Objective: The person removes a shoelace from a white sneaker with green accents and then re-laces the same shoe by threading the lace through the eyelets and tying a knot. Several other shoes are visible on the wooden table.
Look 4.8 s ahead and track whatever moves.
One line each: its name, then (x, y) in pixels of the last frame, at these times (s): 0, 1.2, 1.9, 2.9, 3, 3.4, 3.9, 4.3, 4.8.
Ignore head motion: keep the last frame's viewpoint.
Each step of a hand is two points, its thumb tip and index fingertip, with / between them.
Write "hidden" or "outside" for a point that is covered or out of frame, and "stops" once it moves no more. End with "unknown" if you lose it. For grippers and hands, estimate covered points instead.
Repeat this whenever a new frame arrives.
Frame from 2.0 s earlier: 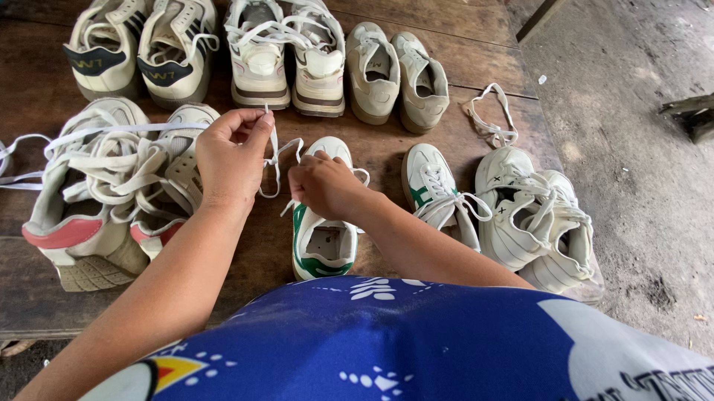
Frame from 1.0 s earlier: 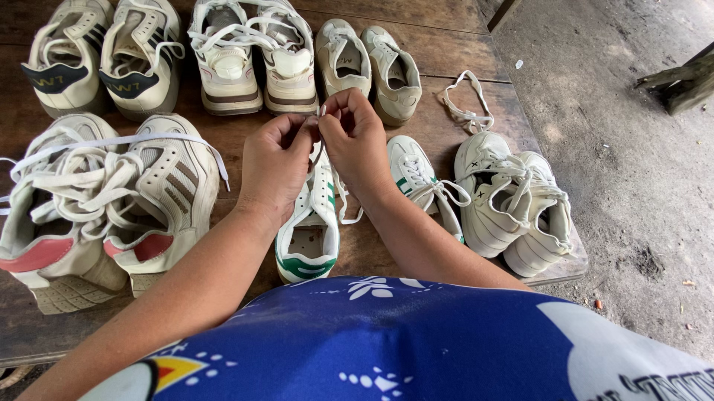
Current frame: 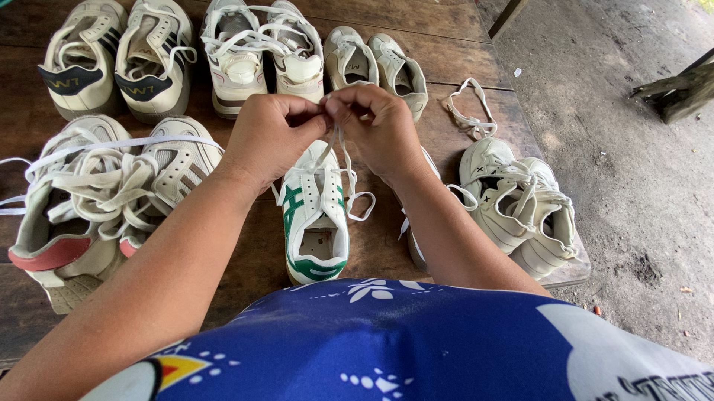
white shoelace: (344, 165) (335, 188) (344, 189) (356, 179) (355, 179) (359, 163) (354, 158) (360, 156) (311, 135)
left hand: (324, 126)/(322, 124) (297, 175)/(285, 176) (302, 169)/(302, 172) (294, 167)/(275, 156) (317, 154)/(304, 123) (331, 104)/(339, 106) (341, 87)/(351, 92) (368, 76)/(361, 83) outside
right hand: (328, 108)/(327, 104) (313, 179)/(329, 145) (334, 184)/(346, 185) (351, 154)/(362, 158) (357, 114)/(361, 132) (354, 102)/(332, 76) (348, 93)/(337, 51) (366, 89)/(356, 40) (315, 207)/(316, 200)

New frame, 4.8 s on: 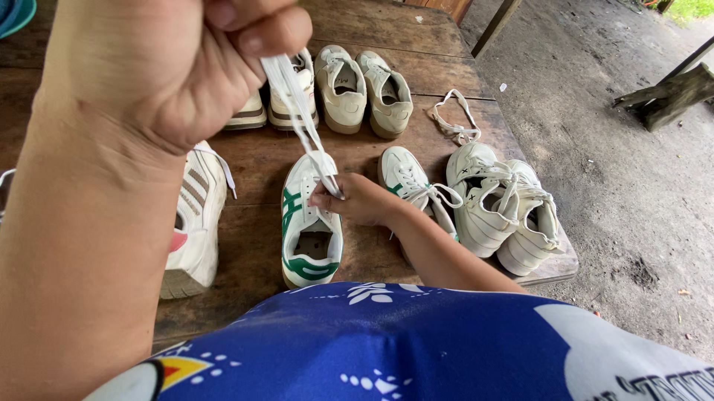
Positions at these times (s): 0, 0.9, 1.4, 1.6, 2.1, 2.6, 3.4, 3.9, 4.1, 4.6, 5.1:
white shoelace: (303, 125) (324, 195) (313, 200) (307, 196) (312, 203) (312, 193) (299, 203) (313, 198) (312, 196) (304, 200) (312, 196)
left hand: outside (318, 205)/(307, 204) (315, 204)/(308, 219) (309, 200)/(299, 210) (303, 190)/(301, 180) (302, 186)/(302, 181) (307, 180)/(306, 187) (304, 186)/(303, 183) (300, 193)/(298, 191) (292, 180)/(271, 185) (328, 207)/(290, 195)
right hand: (309, 200)/(311, 195) (337, 153)/(334, 149) (309, 174)/(314, 163) (315, 169)/(329, 165) (325, 187)/(328, 182) (313, 180)/(330, 194) (317, 190)/(319, 182) (321, 184)/(328, 181) (324, 181)/(328, 183) (316, 154)/(321, 162) (296, 176)/(309, 151)

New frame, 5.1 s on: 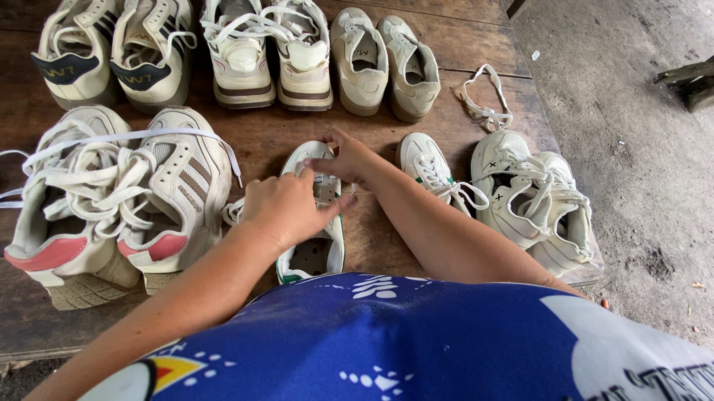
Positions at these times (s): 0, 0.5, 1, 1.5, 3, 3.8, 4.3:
white shoelace: (325, 195) (324, 194) (300, 185) (302, 182) (324, 181) (301, 176) (295, 184)
left hand: (342, 208)/(302, 192) (304, 202)/(295, 189) (302, 193)/(297, 202) (304, 142)/(310, 159) (327, 203)/(308, 160) (318, 170)/(311, 166) (310, 162)/(303, 181)
right hand: (308, 168)/(322, 140) (321, 155)/(326, 141) (332, 154)/(340, 144) (332, 152)/(340, 143) (334, 187)/(334, 175) (326, 180)/(331, 174) (323, 178)/(349, 169)

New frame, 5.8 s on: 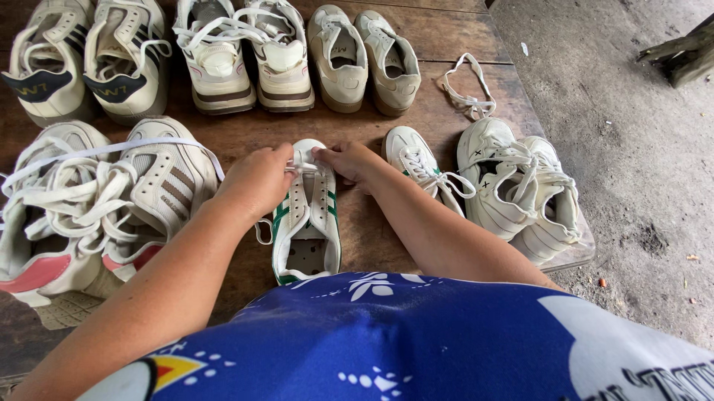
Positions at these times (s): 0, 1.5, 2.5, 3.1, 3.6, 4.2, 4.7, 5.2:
white sneaker with green accents: (307, 212) (321, 204) (330, 210) (327, 208) (332, 210) (322, 202) (316, 204) (323, 208)
white shoelace: (292, 170) (272, 132) (259, 137) (338, 165) (280, 136) (224, 167) (333, 160) (292, 190)
left hand: (296, 175)/(289, 163) (215, 17)/(236, 23) (277, 0)/(276, 35) (347, 202)/(334, 149) (271, 19)/(267, 2) (169, 1)/(170, 2) (336, 169)/(328, 160) (337, 131)/(320, 128)
right hand: (311, 150)/(324, 159) (317, 176)/(313, 156) (357, 158)/(361, 153) (356, 166)/(361, 155) (348, 146)/(353, 141) (336, 139)/(348, 130) (331, 135)/(343, 124) (338, 142)/(349, 138)

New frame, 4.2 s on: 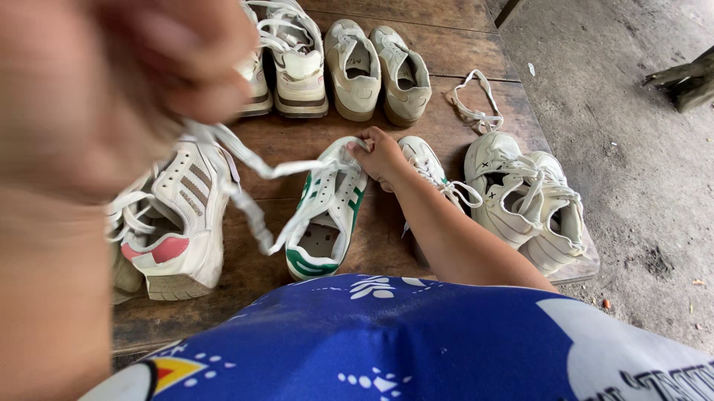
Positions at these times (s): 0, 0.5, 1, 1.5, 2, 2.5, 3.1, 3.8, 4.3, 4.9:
white sneaker with green accents: (328, 208) (323, 210) (330, 214) (344, 195) (358, 168) (382, 160) (371, 158) (334, 211) stops
white shoelace: (248, 165) (342, 167) (304, 193) (204, 163) (275, 240) (276, 242) (293, 232) (313, 160) (401, 155) (396, 146)
left hand: (213, 12)/(210, 13) (344, 175)/(338, 167) (350, 138)/(332, 135) (102, 74)/(178, 116) (182, 109)/(213, 159) (138, 135)/(213, 194) (196, 136)/(242, 189) (309, 15)/(329, 49) (369, 56)/(371, 60) (378, 215)/(378, 177)
right hand: (345, 147)/(357, 140) (340, 143)/(352, 134) (347, 150)/(358, 147) (368, 131)/(371, 133) (401, 111)/(405, 114) (427, 107)/(433, 110) (418, 106)/(422, 111) (346, 94)/(319, 112) (386, 80)/(372, 98) (451, 34)/(426, 45)

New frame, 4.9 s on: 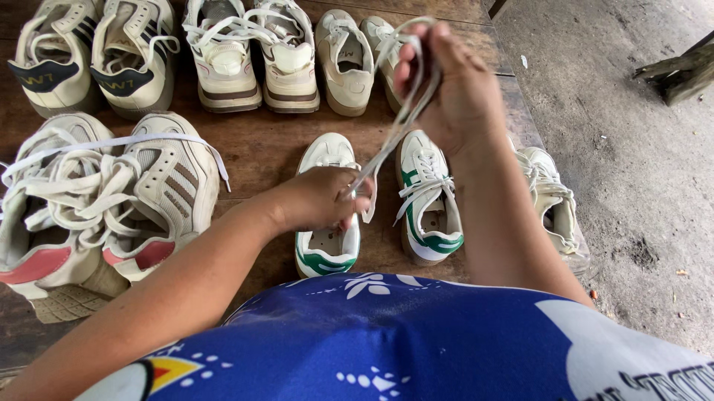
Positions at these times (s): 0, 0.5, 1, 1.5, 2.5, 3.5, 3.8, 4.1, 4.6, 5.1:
white shoelace: (390, 139) (334, 163) (334, 165) (320, 160) (317, 165) (309, 164) (256, 161) (298, 165) (305, 164) (319, 167)
left hand: (373, 210)/(373, 170) (212, 120)/(212, 99) (333, 180)/(310, 159) (311, 166)/(310, 168) (313, 166)/(312, 169) (292, 154)/(293, 160) (98, 85)/(102, 88) (281, 153)/(278, 139) (280, 156)/(289, 164) (317, 174)/(309, 162)
right hand: (448, 21)/(421, 32) (534, 46)/(518, 48) (353, 160)/(351, 146) (330, 162)/(330, 158) (325, 176)/(324, 177) (332, 187)/(341, 171) (331, 193)/(335, 167) (347, 183)/(348, 156) (351, 161)/(358, 156) (353, 177)/(346, 163)

